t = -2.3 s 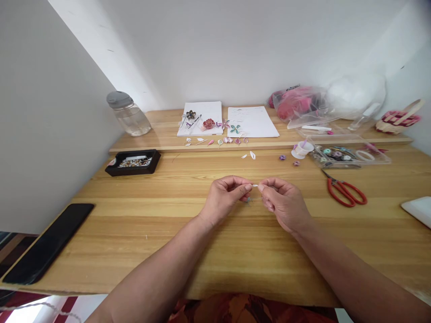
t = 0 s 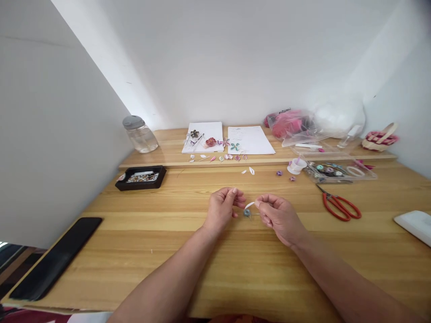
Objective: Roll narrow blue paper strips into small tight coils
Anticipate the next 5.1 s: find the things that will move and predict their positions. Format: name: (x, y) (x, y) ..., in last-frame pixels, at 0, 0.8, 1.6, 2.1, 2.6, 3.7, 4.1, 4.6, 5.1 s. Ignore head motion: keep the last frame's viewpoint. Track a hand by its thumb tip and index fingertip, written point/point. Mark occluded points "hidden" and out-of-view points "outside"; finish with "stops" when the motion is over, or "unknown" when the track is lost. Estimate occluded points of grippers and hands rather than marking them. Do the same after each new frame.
narrow blue and white paper strip: (251, 205) (256, 209) (277, 254) (272, 253) (267, 252) (234, 197) stops
left hand: (238, 188)/(242, 194) (246, 216)/(257, 206) (253, 209)/(260, 210) (253, 210)/(261, 210) (250, 206)/(262, 199) (220, 181)/(227, 189) (229, 191)/(232, 186) (224, 185)/(230, 192) (236, 198)/(235, 196)
right hand: (254, 200)/(258, 203) (261, 205)/(266, 207) (279, 241)/(284, 239) unknown

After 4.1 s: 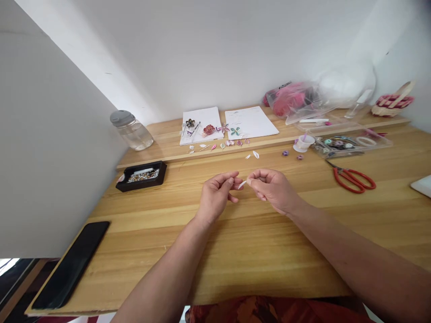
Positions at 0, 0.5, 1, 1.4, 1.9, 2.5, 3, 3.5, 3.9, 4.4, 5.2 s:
narrow blue and white paper strip: (242, 184) (242, 185) (243, 183) (243, 184) (244, 182) (245, 179) (241, 176) (244, 189) (255, 191) (240, 179) (242, 175)
left hand: (236, 178)/(238, 174) (230, 173)/(237, 179) (245, 185)/(243, 183) (245, 184)/(242, 186) (242, 182)/(240, 185) (240, 180)/(238, 183) (236, 179)/(233, 181) (241, 191)/(243, 191) (247, 190)/(246, 191) (233, 180)/(233, 181) (236, 176)/(234, 179)
right hand: (246, 180)/(250, 183) (246, 180)/(250, 183) (246, 181)/(249, 185) (245, 182)/(248, 185) (246, 183)/(246, 181) (245, 182)/(244, 175) (242, 192)/(244, 195) (248, 186)/(248, 189) (247, 180)/(250, 185) (242, 193)/(245, 199) (241, 186)/(247, 192)

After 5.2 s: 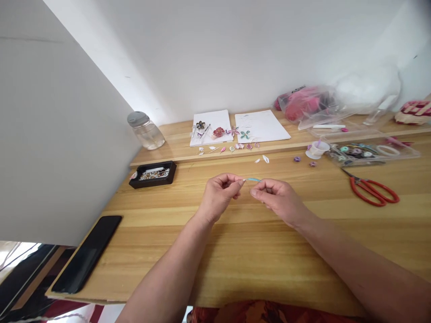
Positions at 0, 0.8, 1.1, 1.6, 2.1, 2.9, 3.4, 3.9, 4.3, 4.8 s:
narrow blue and white paper strip: (253, 179) (261, 187) (250, 178) (255, 195) (252, 179) (259, 186) (253, 181) (262, 201) (252, 181) (260, 199)
left hand: (246, 180)/(243, 183) (252, 186)/(249, 188) (243, 178)/(241, 181) (252, 194)/(253, 197) (244, 179)/(242, 182) (251, 186)/(247, 188) (244, 181)/(242, 183) (251, 195)/(251, 198) (246, 181)/(242, 185) (247, 194)/(249, 196)
right hand: (251, 190)/(256, 197) (254, 186)/(257, 189) (253, 195)/(255, 200) (258, 190)/(256, 193) (250, 192)/(254, 199) (255, 184)/(257, 188) (252, 197)/(250, 201) (257, 185)/(256, 186) (249, 191)/(251, 194) (258, 188)/(256, 188)

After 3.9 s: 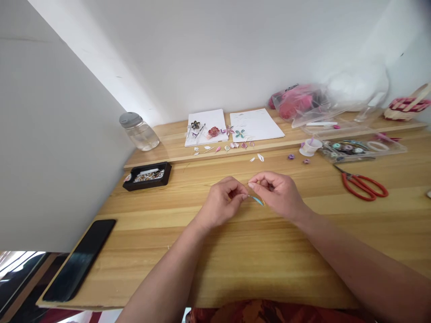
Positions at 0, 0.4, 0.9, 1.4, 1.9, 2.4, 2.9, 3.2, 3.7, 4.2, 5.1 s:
narrow blue and white paper strip: (257, 200) (246, 180) (255, 197) (246, 178) (252, 186) (258, 195) (246, 178) (246, 177) (251, 181) (246, 178) (258, 196)
left hand: (245, 195)/(246, 197) (240, 181)/(237, 184) (242, 193)/(243, 195) (239, 180)/(236, 183) (243, 189)/(241, 192) (250, 193)/(247, 195) (238, 179)/(236, 184) (239, 179)/(235, 184) (243, 182)/(241, 187) (238, 179)/(237, 183) (250, 194)/(247, 196)
right hand: (251, 184)/(251, 185) (244, 190)/(246, 193) (252, 187)/(250, 187) (245, 189)/(248, 193) (251, 189)/(249, 190) (248, 185)/(248, 188) (246, 188)/(248, 193) (249, 192)/(246, 191) (244, 190)/(242, 192) (243, 191)/(246, 197) (250, 186)/(252, 190)

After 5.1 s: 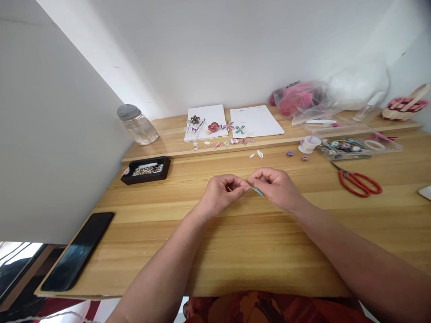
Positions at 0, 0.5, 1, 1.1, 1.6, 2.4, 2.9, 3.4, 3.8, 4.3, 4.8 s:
narrow blue and white paper strip: (257, 190) (249, 177) (247, 176) (248, 175) (245, 174) (244, 180) (252, 191) (257, 191) (246, 174) (255, 188) (243, 174)
left hand: (250, 188)/(246, 190) (243, 177)/(239, 180) (240, 174)/(237, 180) (240, 175)/(238, 180) (240, 174)/(236, 179) (244, 179)/(239, 183) (248, 188)/(244, 192) (250, 188)/(246, 191) (238, 173)/(234, 178) (249, 185)/(245, 188) (237, 174)/(233, 178)
right hand: (249, 180)/(251, 185) (244, 187)/(248, 190) (246, 185)/(249, 164) (245, 184)/(246, 173) (245, 186)/(248, 191) (254, 186)/(249, 189) (255, 182)/(248, 184) (250, 181)/(251, 184) (244, 187)/(249, 193) (253, 176)/(253, 177) (245, 188)/(247, 192)

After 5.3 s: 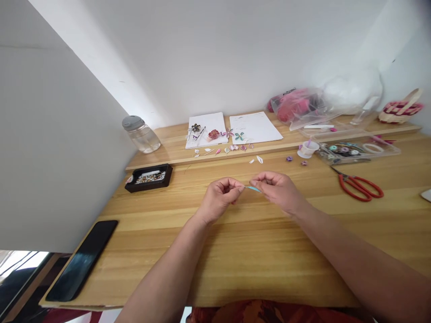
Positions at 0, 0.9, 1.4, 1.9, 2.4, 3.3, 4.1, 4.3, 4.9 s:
narrow blue and white paper strip: (253, 188) (253, 188) (243, 184) (252, 186) (244, 185) (243, 180) (253, 190) (254, 189) (245, 182)
left hand: (245, 187)/(242, 191) (246, 187)/(242, 191) (241, 183)/(237, 186) (243, 186)/(241, 189) (242, 184)/(238, 188) (238, 180)/(235, 184) (247, 188)/(242, 191) (246, 189)/(243, 191) (238, 180)/(236, 184)
right hand: (251, 182)/(253, 185) (251, 182)/(252, 185) (251, 187)/(250, 189) (248, 185)/(251, 188) (251, 189)/(251, 191) (241, 197)/(242, 201) (256, 178)/(256, 180) (253, 179)/(254, 182) (249, 190)/(249, 194)

